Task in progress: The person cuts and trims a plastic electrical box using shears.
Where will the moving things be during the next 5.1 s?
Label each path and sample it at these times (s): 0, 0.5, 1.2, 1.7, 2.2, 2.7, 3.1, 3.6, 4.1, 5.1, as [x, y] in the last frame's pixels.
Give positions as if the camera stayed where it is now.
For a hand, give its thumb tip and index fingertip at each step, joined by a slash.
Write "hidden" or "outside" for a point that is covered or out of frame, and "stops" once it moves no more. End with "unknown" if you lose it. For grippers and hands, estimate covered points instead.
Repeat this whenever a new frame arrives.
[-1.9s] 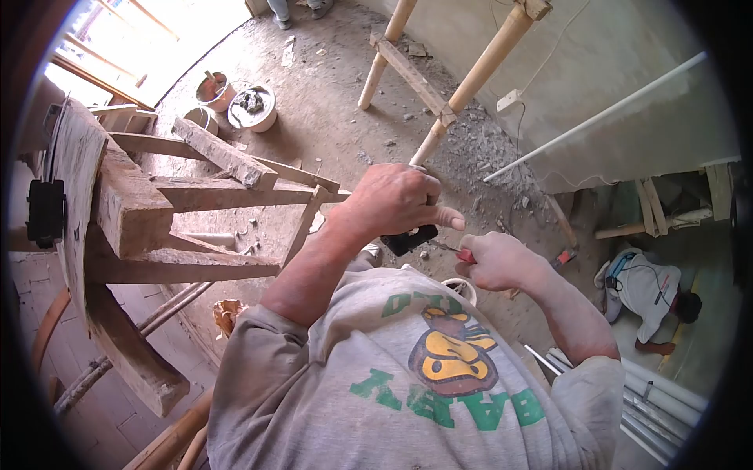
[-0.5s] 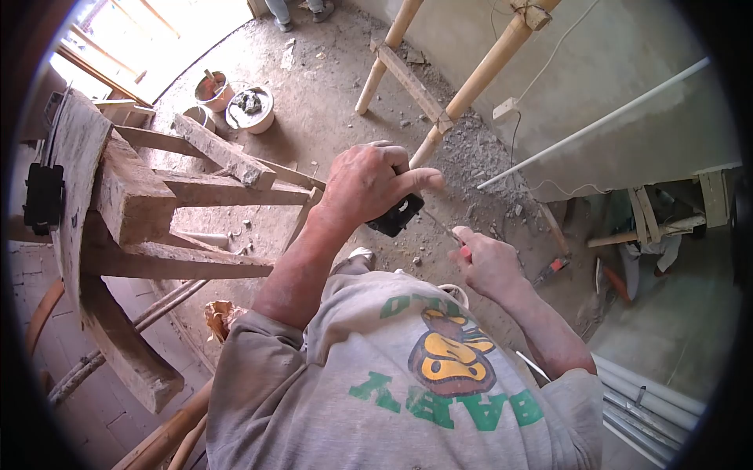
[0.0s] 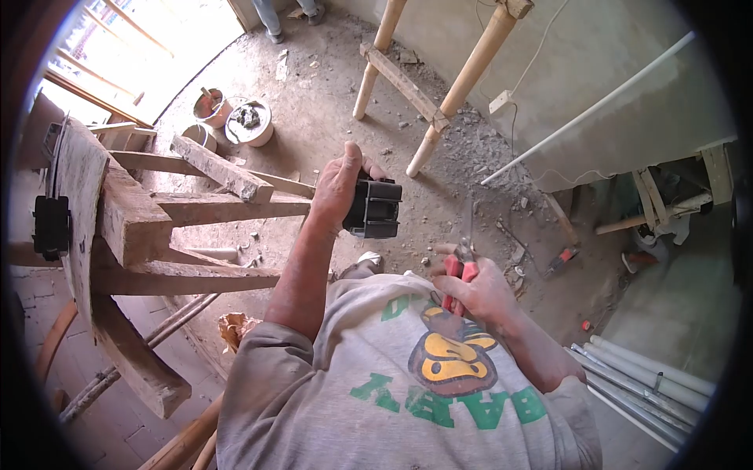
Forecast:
black plastic electrical box: [374, 208] [373, 212] [388, 255] [463, 282] [471, 296] [450, 323] [491, 298] [506, 289] [503, 276] [504, 282]
red-handled shears: [465, 253] [464, 270] [504, 254] [520, 243] [523, 305] [509, 338] [478, 350] [495, 342] [505, 340] [499, 326]
left hand: [349, 142]/[377, 178] [336, 148]/[379, 176] [395, 202]/[403, 225] [491, 257]/[478, 266] [504, 287]/[482, 286] [487, 319]/[467, 317] [531, 274]/[512, 283] [537, 253]/[527, 278] [538, 239]/[525, 263] [536, 250]/[520, 260]
right hand: [440, 283]/[442, 259] [441, 301]/[440, 276] [479, 268]/[471, 239] [507, 252]/[502, 231] [515, 339]/[516, 315] [506, 329]/[497, 324] [468, 350]/[466, 353] [473, 361]/[476, 357] [489, 352]/[496, 346] [491, 341]/[497, 342]

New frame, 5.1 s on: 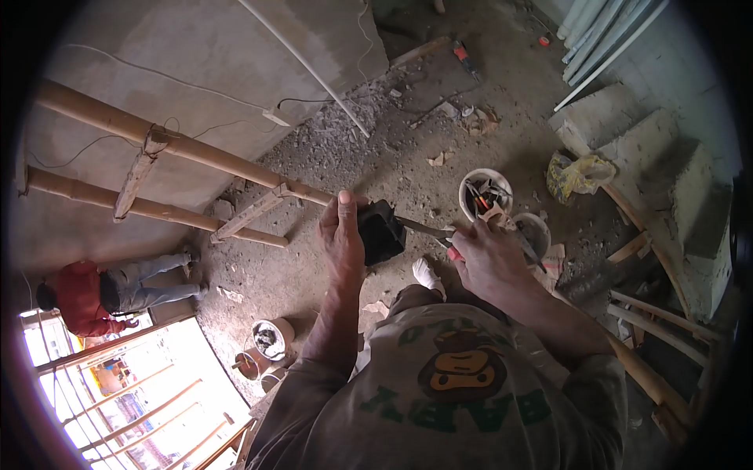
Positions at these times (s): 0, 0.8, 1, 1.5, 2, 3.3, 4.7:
black plastic electrical box: [379, 233] [370, 249] [379, 258] [385, 260] [385, 258] [371, 248] [346, 254]
red-handled shears: [442, 236] [456, 264] [459, 260] [456, 266] [452, 265] [438, 259] [437, 273]
left hand: [343, 194]/[364, 201] [335, 200]/[363, 224] [355, 201]/[379, 235] [366, 203]/[387, 233] [362, 201]/[385, 233] [359, 197]/[368, 221] [300, 217]/[333, 228]
right hand: [457, 252]/[463, 241] [470, 282]/[476, 270] [476, 270]/[481, 260] [475, 272]/[482, 261] [461, 275]/[476, 267] [449, 262]/[460, 252] [428, 281]/[429, 260]

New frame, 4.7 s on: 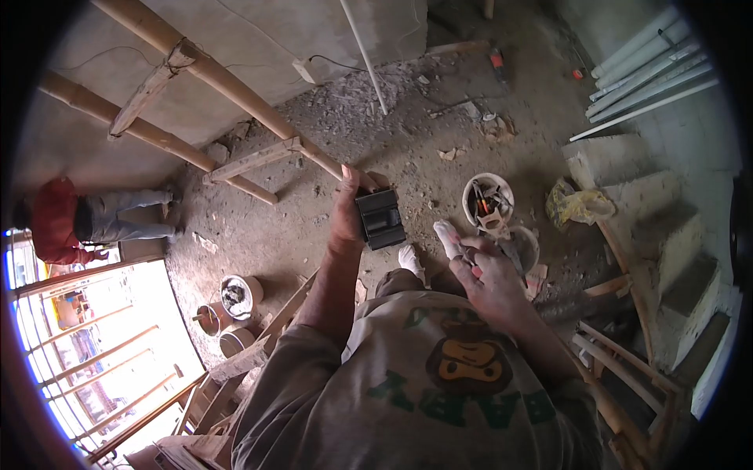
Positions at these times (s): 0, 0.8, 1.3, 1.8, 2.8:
black plastic electrical box: [380, 219] [369, 231] [381, 226] [394, 227] [386, 185]
red-handled shears: [467, 258] [427, 281] [471, 249] [457, 224] [443, 180]
left hand: [340, 167]/[372, 188] [332, 187]/[361, 201] [353, 183]/[370, 201] [369, 181]/[379, 197] [364, 140]/[360, 156]
right hand: [458, 264]/[460, 244] [423, 299]/[432, 291] [474, 263]/[483, 258] [472, 240]/[487, 220] [449, 184]/[458, 180]

